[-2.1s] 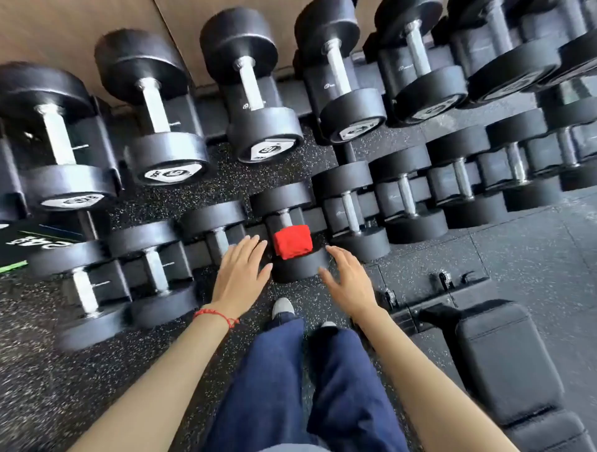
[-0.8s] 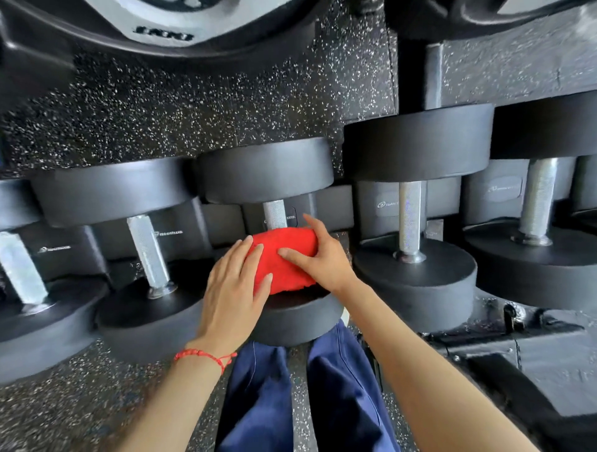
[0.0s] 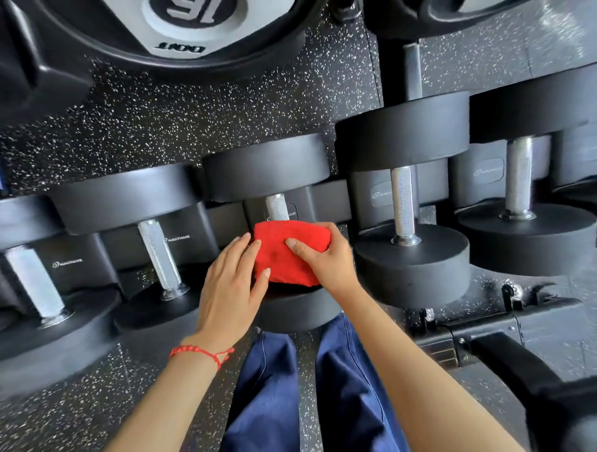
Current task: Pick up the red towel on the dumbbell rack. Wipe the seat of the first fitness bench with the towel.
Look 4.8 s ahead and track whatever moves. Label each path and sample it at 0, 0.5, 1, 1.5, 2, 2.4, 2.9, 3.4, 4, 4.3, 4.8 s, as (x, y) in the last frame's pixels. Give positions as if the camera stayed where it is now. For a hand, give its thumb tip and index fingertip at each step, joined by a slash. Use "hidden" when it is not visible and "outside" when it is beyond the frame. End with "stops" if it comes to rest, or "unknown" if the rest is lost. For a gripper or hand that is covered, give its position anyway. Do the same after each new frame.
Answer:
red towel: (289, 252) (357, 295) (525, 423) outside outside outside outside outside outside outside outside
left hand: (267, 267)/(255, 248) (304, 306)/(293, 271) (458, 412)/(436, 354) outside outside outside outside outside outside outside outside
right hand: (285, 242)/(304, 229) (356, 282)/(386, 269) (528, 409)/(567, 409) outside outside outside outside outside outside outside outside

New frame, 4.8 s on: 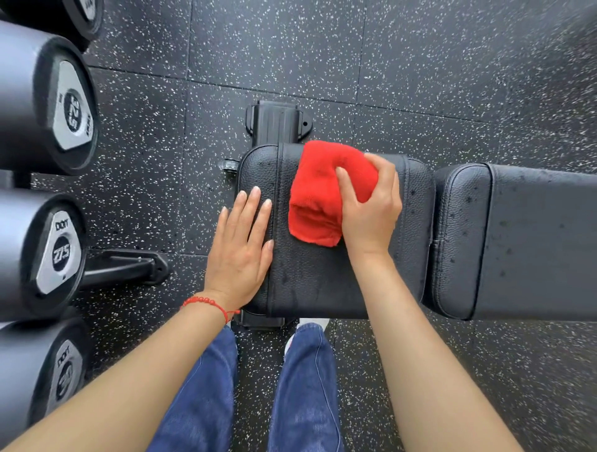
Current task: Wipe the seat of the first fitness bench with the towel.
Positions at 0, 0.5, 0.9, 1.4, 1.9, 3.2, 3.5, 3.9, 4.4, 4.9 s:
red towel: (326, 190) (346, 289) (370, 222) (382, 281) (405, 236) (463, 328) (478, 306) (460, 285) (471, 214) (497, 300)
left hand: (268, 236)/(264, 200) (299, 238)/(295, 202) (299, 237)/(294, 200) (305, 237)/(297, 200) (339, 240)/(333, 201) (391, 301)/(381, 261) (432, 286)/(416, 248) (416, 260)/(405, 226) (415, 259)/(406, 224) (434, 261)/(423, 227)
right hand: (343, 169)/(366, 160) (361, 275)/(382, 266) (384, 198)/(407, 191) (397, 268)/(416, 261) (420, 214)/(438, 208) (479, 316)/(502, 305) (488, 291)/(512, 282) (470, 262)/(484, 253) (492, 199)/(506, 192) (511, 289)/(525, 278)

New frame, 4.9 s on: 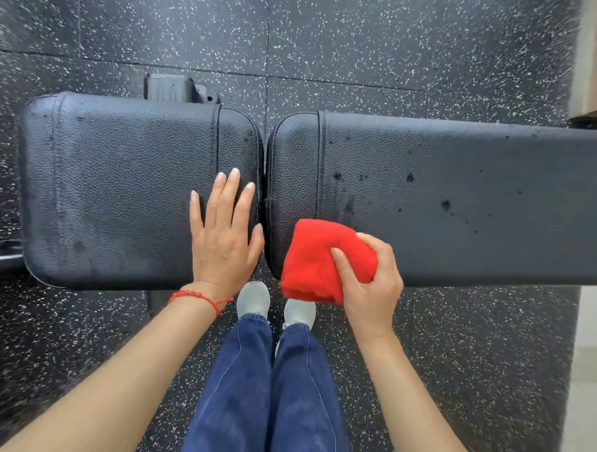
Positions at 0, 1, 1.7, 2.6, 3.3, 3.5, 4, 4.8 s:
red towel: (323, 260) (352, 246) (406, 162) (443, 155) (467, 219) (490, 157) (490, 243) (519, 183)
left hand: (255, 220)/(245, 184) (293, 209)/(290, 174) (341, 202)/(336, 169) (387, 213)/(380, 178) (389, 213)/(380, 179) (391, 213)/(381, 180) (440, 219)/(434, 186) (455, 222)/(448, 190)
right hand: (335, 247)/(356, 234) (366, 228)/(382, 219) (426, 142)/(442, 137) (464, 125)/(476, 121) (483, 195)/(498, 189) (518, 128)/(529, 126) (506, 227)/(517, 216) (538, 166)/(549, 156)

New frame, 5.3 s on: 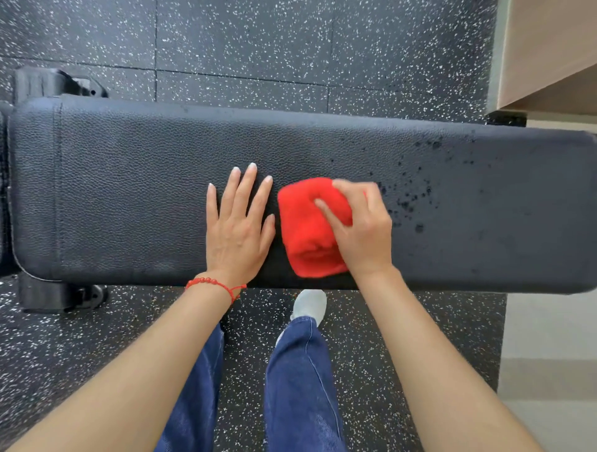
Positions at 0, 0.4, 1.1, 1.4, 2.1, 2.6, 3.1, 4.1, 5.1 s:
red towel: (312, 226) (332, 170) (359, 252) (379, 158) (404, 259) (433, 159) (438, 256) (472, 233) (511, 194)
left hand: (268, 212)/(265, 177) (269, 213)/(263, 178) (320, 224)/(316, 190) (318, 226)/(317, 189) (368, 212)/(361, 178) (366, 214)/(359, 180) (393, 206)/(384, 172) (415, 207)/(403, 172) (453, 210)/(440, 173)
right hand: (318, 198)/(336, 184) (345, 149)/(361, 139) (368, 226)/(386, 216) (397, 128)/(411, 123) (419, 240)/(430, 230) (453, 132)/(467, 126) (455, 238)/(464, 230) (490, 215)/(504, 209) (534, 177)/(548, 172)

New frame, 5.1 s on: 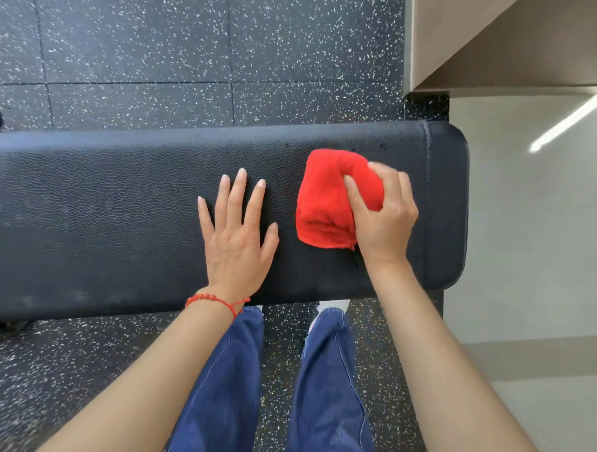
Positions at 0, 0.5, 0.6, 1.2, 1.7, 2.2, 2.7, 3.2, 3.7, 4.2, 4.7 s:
red towel: (334, 197) (359, 252) (363, 217) (386, 219) (410, 230) (429, 181) (446, 252) (499, 206) (484, 217) (481, 209) (475, 254)
left hand: (271, 220)/(257, 180) (308, 214)/(298, 176) (308, 213)/(298, 176) (339, 214)/(330, 176) (349, 216)/(344, 179) (358, 211)/(344, 179) (409, 203)/(394, 169) (435, 188)/(431, 154) (426, 192)/(427, 156) stops
right hand: (351, 177)/(368, 170) (368, 224)/(383, 213) (373, 190)/(390, 180) (401, 197)/(417, 188) (424, 205)/(441, 196) (450, 159)/(463, 152) (460, 232)/(471, 221) (533, 193)/(544, 194) (493, 219)/(516, 216) (497, 203)/(512, 203) (488, 257)/(503, 256)

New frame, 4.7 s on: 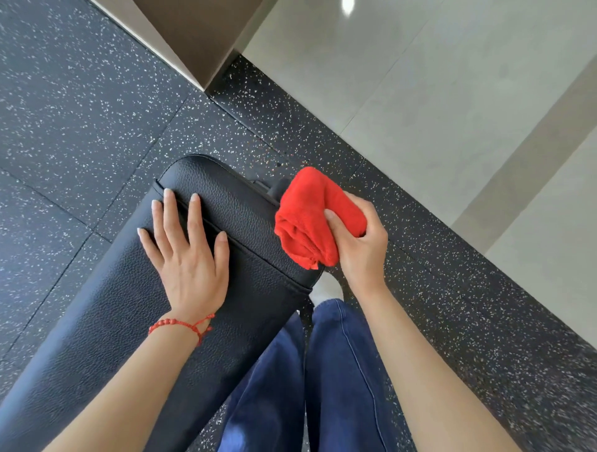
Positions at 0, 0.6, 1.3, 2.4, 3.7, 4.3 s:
red towel: (314, 217) (329, 256) (322, 270) (288, 332) outside outside
left hand: (220, 230)/(193, 197) (248, 301)/(221, 266) (244, 312)/(223, 274) (197, 388)/(191, 345) outside outside
right hand: (325, 210)/(339, 193) (341, 262)/(369, 252) (330, 282)/(356, 276) (296, 344)/(318, 338) outside outside

